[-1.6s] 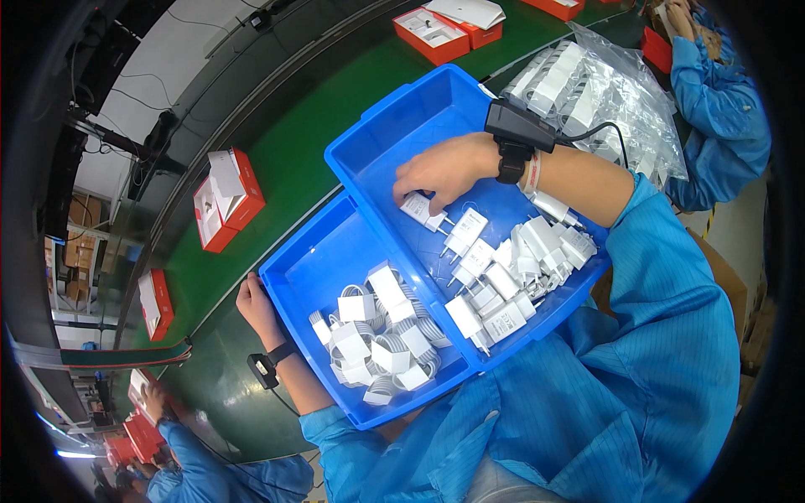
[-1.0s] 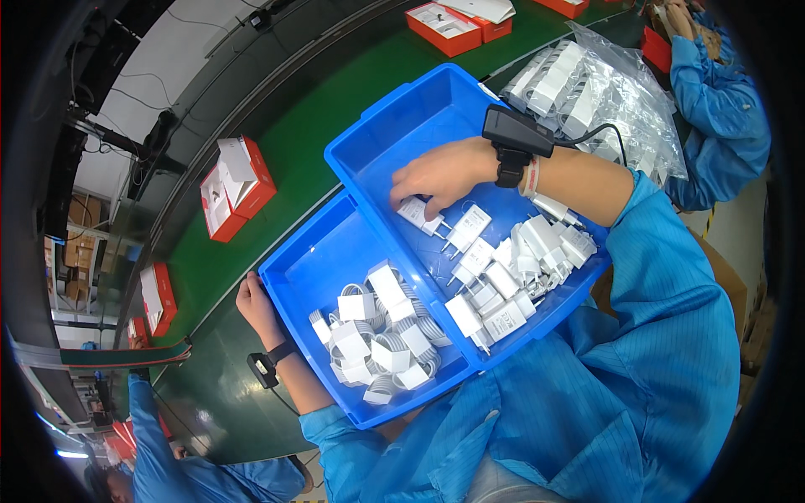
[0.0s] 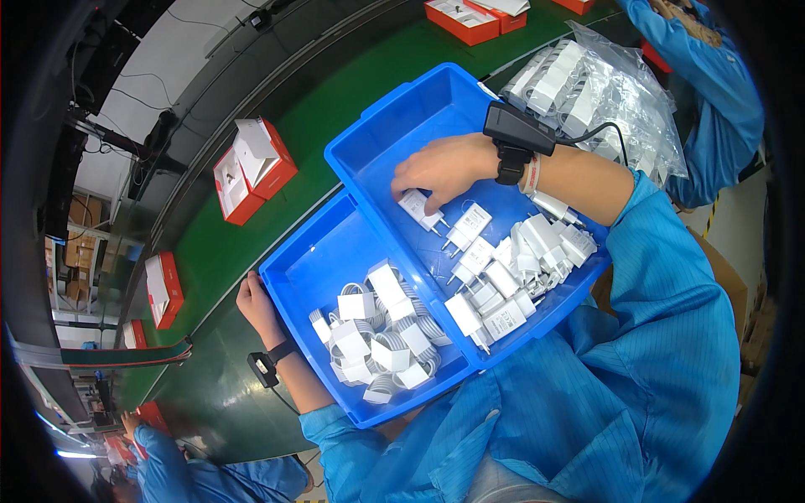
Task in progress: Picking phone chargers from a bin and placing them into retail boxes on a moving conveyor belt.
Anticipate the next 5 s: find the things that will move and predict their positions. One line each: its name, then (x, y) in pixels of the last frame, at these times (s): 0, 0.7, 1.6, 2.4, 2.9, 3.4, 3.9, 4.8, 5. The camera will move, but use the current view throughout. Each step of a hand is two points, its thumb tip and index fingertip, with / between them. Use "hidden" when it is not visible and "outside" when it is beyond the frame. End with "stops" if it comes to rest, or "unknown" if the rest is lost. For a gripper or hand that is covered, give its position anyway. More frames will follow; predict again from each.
white phone charger: (420, 209) (421, 210) (422, 215) (415, 227) (419, 229) (417, 218) (376, 108) (339, 81) (336, 79)
right hand: (434, 211)/(404, 197) (436, 214)/(407, 198) (438, 214)/(402, 213) (427, 230)/(398, 214) (431, 230)/(404, 214) (430, 220)/(406, 202) (398, 112)/(359, 86) (334, 73)/(319, 63) (348, 82)/(333, 72)

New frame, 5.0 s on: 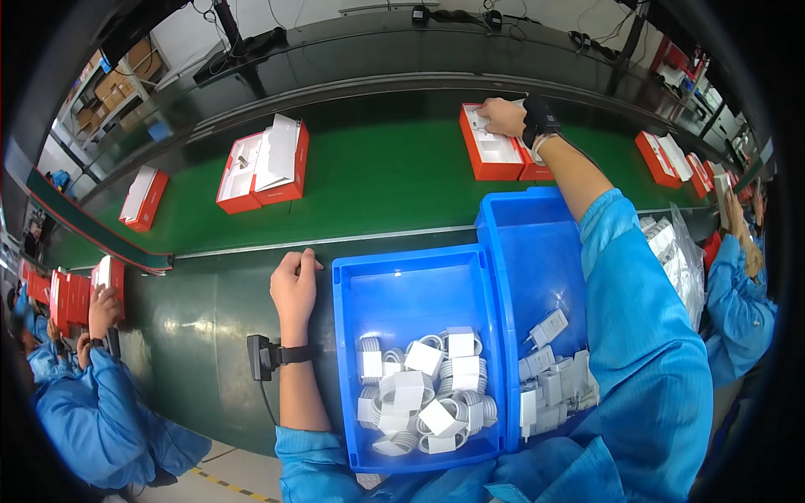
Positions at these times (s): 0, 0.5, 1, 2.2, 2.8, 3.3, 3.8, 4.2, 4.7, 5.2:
white phone charger: (548, 328) (548, 328) (548, 328) (548, 328) (546, 302) (544, 284) (562, 327) (541, 288) (539, 280) (414, 100)
left hand: (309, 250)/(315, 267) (303, 237)/(309, 254) (321, 249)/(321, 248) (308, 245)/(314, 266) (293, 253)/(297, 263) (286, 250)/(292, 270) (289, 250)/(295, 269) (290, 250)/(296, 269) (298, 254)/(305, 269) (298, 257)/(307, 273)
right hand: (488, 131)/(479, 113) (462, 314)/(453, 297) (437, 335)/(438, 323) (576, 168)/(579, 162) (543, 369)/(513, 346) (534, 276)/(532, 257) (565, 307)/(547, 299) (540, 294)/(538, 265) (545, 291)/(531, 255) (421, 105)/(399, 78)

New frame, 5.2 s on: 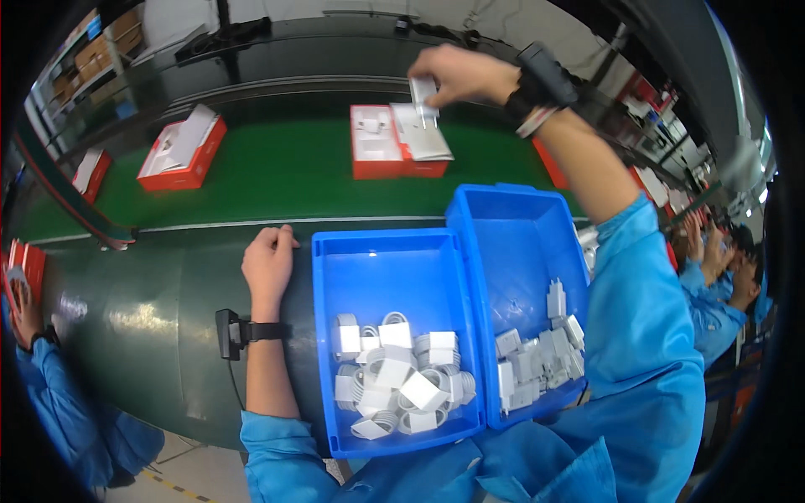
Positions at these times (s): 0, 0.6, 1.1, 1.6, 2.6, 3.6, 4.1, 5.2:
white phone charger: (424, 97) (389, 102) (403, 104) hidden hidden hidden hidden hidden
coiled white cable: (439, 343) (439, 343) (439, 343) (439, 343) (408, 239) hidden hidden hidden
right hand: (430, 103)/(414, 76) (392, 109)/(387, 88) (407, 109)/(401, 90) (418, 120)/(418, 109) (426, 247)/(411, 218) (472, 158)/(470, 151) (485, 173)/(485, 168) (482, 162)/(480, 163)

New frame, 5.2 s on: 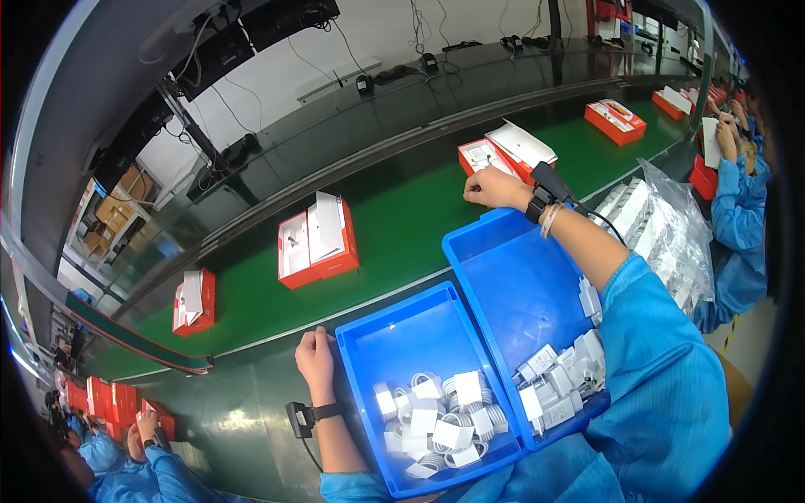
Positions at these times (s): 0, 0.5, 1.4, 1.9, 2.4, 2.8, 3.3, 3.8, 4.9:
white phone charger: (540, 362) (540, 362) (525, 321) (507, 266) (508, 269) (347, 173) (366, 184) hidden hidden
coiled white cable: (426, 389) (426, 389) (426, 389) (426, 389) (426, 389) (426, 389) (426, 389) (426, 389) (395, 213)
right hand: (470, 197)/(472, 197) (464, 196)/(455, 191) (525, 331)/(515, 314) (515, 272)/(499, 253) (522, 273)/(500, 247) (354, 181)/(343, 162) (369, 186)/(358, 173) (354, 272)/(352, 268) (405, 226)/(394, 204)

